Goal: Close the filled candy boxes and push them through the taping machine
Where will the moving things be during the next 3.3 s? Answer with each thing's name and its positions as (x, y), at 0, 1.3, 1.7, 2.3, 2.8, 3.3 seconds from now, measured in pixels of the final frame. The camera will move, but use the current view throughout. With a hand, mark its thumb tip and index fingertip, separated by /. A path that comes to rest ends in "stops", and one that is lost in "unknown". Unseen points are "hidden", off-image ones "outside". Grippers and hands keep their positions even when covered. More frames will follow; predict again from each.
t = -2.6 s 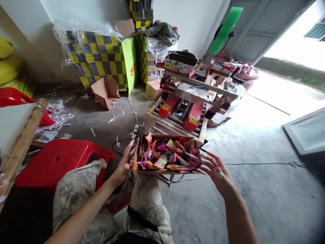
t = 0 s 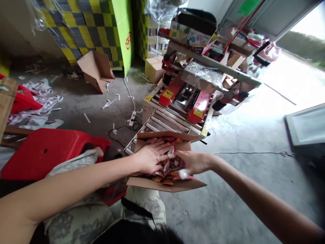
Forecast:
cardboard box of candy: (166, 163) (166, 154) (166, 154) (168, 153) (171, 142) (178, 107)
left hand: (163, 168)/(175, 154) (143, 148)/(140, 125) (171, 146)/(171, 134) (170, 150)/(171, 138) (157, 145)/(159, 135) (88, 156)/(87, 149)
right hand: (183, 188)/(171, 165) (173, 155)/(181, 142) (173, 153)/(181, 142) (168, 163)/(174, 148) (165, 165)/(169, 144) (168, 111)/(177, 98)

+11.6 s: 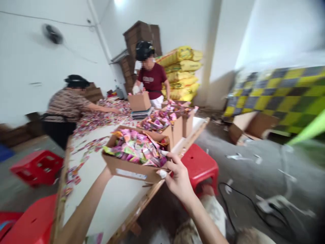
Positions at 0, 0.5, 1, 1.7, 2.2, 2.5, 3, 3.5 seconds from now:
cardboard box of candy: (136, 156) outside hidden hidden hidden hidden hidden hidden

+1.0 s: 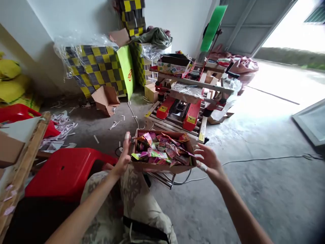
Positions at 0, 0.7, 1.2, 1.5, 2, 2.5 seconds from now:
right hand: (194, 162)/(193, 145) (171, 163)/(168, 155) (174, 159)/(169, 153) (174, 148)/(177, 135) (164, 143)/(169, 133) (166, 146)/(168, 135)

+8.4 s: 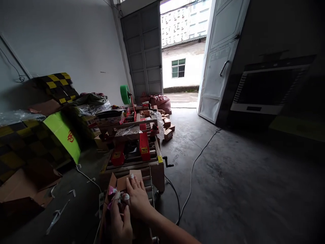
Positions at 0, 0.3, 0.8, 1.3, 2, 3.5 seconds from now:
cardboard box of candy: (124, 207) (121, 212) (127, 212) (130, 205) (130, 202) (129, 197)
left hand: (128, 204)/(120, 191) (101, 193)/(102, 185) (120, 192)/(121, 182) (128, 193)/(126, 182) (127, 190)/(128, 180) (126, 196)/(128, 183)
right hand: (124, 195)/(127, 178) (119, 202)/(125, 184) (129, 196)/(129, 179) (134, 189)/(132, 180) (133, 192)/(130, 181) (132, 203)/(132, 181)

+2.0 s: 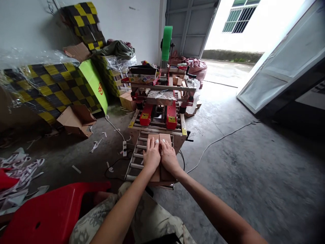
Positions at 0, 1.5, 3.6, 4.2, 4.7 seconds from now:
right hand: (163, 152)/(161, 142) (165, 160)/(165, 144) unknown

